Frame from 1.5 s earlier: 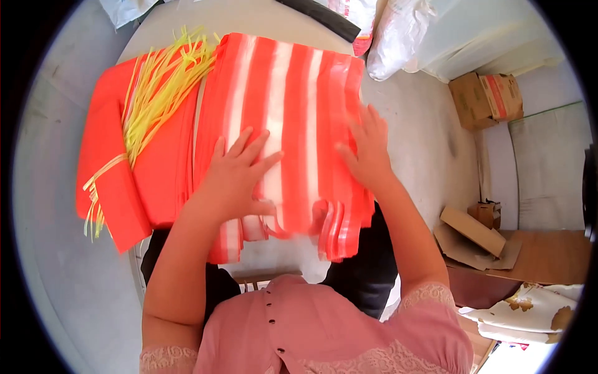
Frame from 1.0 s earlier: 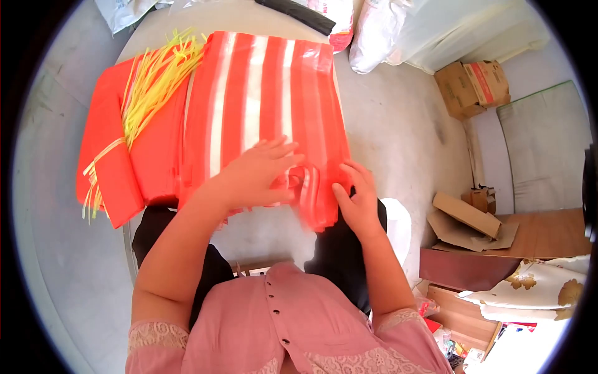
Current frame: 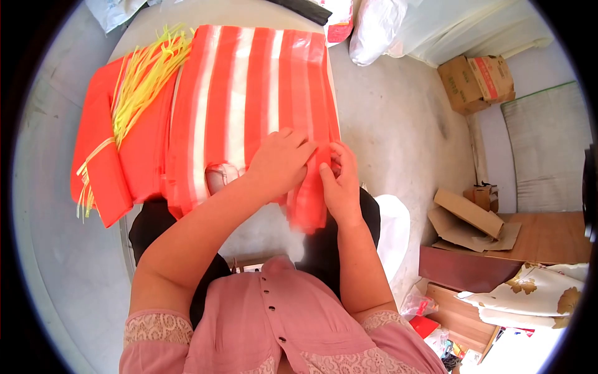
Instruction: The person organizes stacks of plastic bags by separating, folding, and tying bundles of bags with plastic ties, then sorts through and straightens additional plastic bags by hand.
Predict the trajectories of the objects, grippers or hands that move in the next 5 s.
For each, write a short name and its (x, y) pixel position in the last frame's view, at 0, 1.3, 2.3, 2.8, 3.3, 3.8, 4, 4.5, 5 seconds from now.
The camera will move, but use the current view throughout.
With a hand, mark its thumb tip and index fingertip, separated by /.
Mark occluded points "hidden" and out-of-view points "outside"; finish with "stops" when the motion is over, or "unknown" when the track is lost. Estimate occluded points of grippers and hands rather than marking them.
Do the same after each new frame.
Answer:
left hand: (297, 162)/(311, 147) (313, 170)/(302, 156) (217, 173)/(230, 153) (199, 152)/(206, 125) (180, 146)/(184, 126) (211, 167)/(209, 136) (212, 176)/(210, 134) (197, 168)/(206, 128) (204, 167)/(208, 128)
right hand: (325, 166)/(332, 143) (351, 151)/(337, 141) (370, 168)/(363, 159) (318, 174)/(320, 161) (358, 197)/(367, 185) (354, 194)/(361, 184) (359, 203)/(367, 193) (373, 199)/(379, 194) (276, 213)/(269, 200)

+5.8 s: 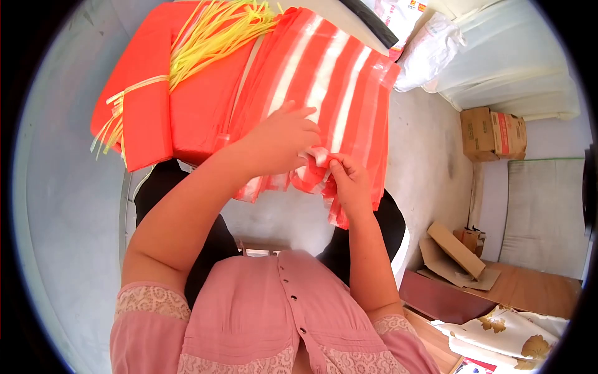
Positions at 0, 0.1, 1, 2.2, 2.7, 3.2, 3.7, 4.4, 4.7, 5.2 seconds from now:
left hand: (301, 160)/(311, 146) (305, 159)/(314, 151) (242, 63)/(263, 72) (251, 104)/(272, 121) (250, 119)/(271, 137) (253, 108)/(272, 136) (252, 107)/(274, 134) (271, 120)/(279, 102) (278, 111)/(281, 103) (309, 145)/(321, 139)
right hand: (332, 161)/(323, 158) (331, 160)/(324, 156) (339, 149)/(332, 145) (337, 153)/(331, 150) (256, 200)/(254, 177) (265, 183)/(268, 163) (278, 178)/(271, 165) (337, 134)/(346, 115) (334, 140)/(341, 125) (331, 144)/(334, 130)

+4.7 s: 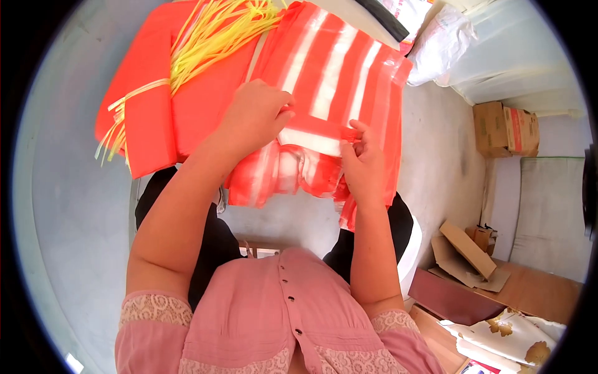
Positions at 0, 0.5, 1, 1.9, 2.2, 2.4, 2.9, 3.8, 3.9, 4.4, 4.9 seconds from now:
bundle of red and white striped plastic bags: (327, 92) (329, 96) (329, 99) (336, 98) (340, 96) (341, 96) (341, 101) (336, 87) stops
left hand: (284, 113)/(287, 104) (318, 149)/(331, 142) (315, 152)/(327, 149) (317, 148)/(327, 138) (320, 143)/(326, 133) (318, 144)/(325, 134) (311, 157)/(327, 152) (312, 161)/(323, 157) (311, 161)/(321, 158) (310, 166)/(316, 161) (329, 151)/(329, 145)
right hand: (345, 143)/(352, 126) (342, 147)/(345, 132) (338, 189)/(335, 180) (413, 159)/(403, 147) (409, 159)/(405, 149) (408, 158)/(404, 147) (373, 211)/(390, 189) (368, 142)/(353, 129) (367, 142)/(353, 127) (346, 142)/(345, 122) (340, 143)/(338, 125)

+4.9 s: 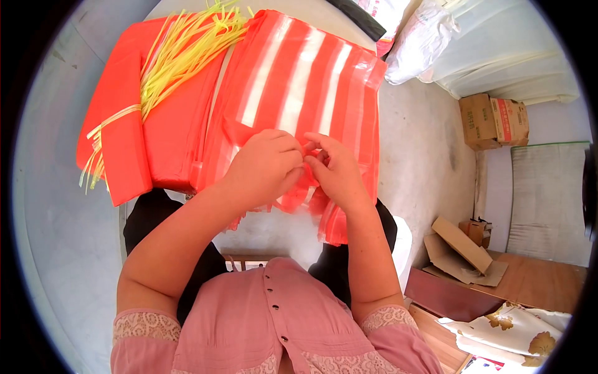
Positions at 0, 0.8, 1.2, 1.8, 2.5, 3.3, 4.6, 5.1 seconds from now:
bundle of red and white striped plastic bags: (304, 97) (304, 100) (299, 100) (297, 93) (298, 125) (301, 125) stops
left hand: (297, 169)/(295, 163) (278, 155)/(287, 149) (262, 163)/(278, 143) (240, 144)/(253, 125) (243, 169)/(237, 165) (242, 146)/(232, 140) (228, 164)/(244, 144) (221, 160)/(234, 149)
right hand: (309, 158)/(306, 138) (314, 180)/(309, 161) (320, 172)/(309, 152) (336, 153)/(326, 137) (341, 169)/(335, 164) (350, 162)/(354, 147) (363, 185)/(354, 163) (369, 189)/(364, 172)

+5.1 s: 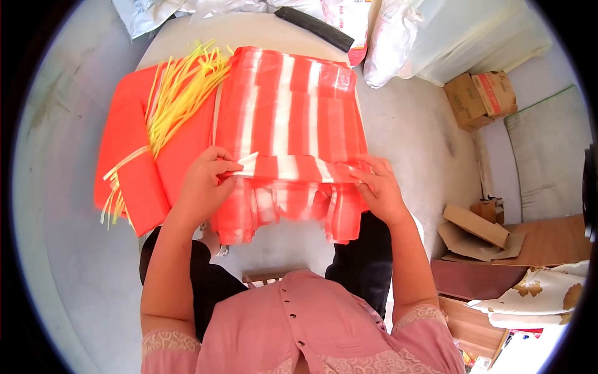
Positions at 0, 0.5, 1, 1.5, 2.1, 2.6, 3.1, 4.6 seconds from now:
bundle of red and white striped plastic bags: (292, 142) (293, 161) (292, 163) (294, 163) (290, 163) (290, 164) (292, 164) (287, 150)
left hand: (228, 180)/(237, 169) (228, 178)/(231, 172) (235, 168)/(236, 142) (234, 159)/(235, 140) (232, 153)/(233, 141) (231, 150)/(231, 144) (256, 182)/(265, 156) (262, 158)/(271, 125)
right hand: (360, 184)/(352, 169) (360, 180)/(359, 181) (356, 161)/(356, 161) (353, 172)/(351, 167) (350, 165)/(343, 159) (349, 165)/(343, 158) (326, 197)/(322, 165) (310, 169)/(304, 139)

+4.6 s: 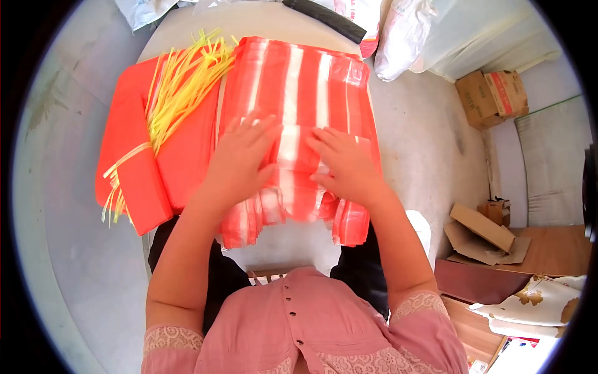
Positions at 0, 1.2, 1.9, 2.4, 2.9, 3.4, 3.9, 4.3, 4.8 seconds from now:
bundle of red and white striped plastic bags: (294, 150) (315, 140) (292, 170) (291, 169) (286, 166) (287, 164) (296, 176) (306, 177) (305, 199)
left hand: (267, 158)/(277, 122) (255, 152)/(263, 132) (286, 218)/(270, 175) (285, 221)/(268, 170) (276, 225)/(277, 173) (278, 230)/(284, 183) (288, 235)/(289, 187) (272, 232)/(285, 198) (241, 230)/(245, 220)
right hand: (318, 170)/(312, 138) (380, 146)/(375, 130) (314, 170)/(321, 148) (316, 172)/(326, 150) (286, 145)/(300, 115) (295, 89)/(312, 71) (301, 170)/(333, 139) (303, 173)/(326, 132) (307, 209)/(326, 159)

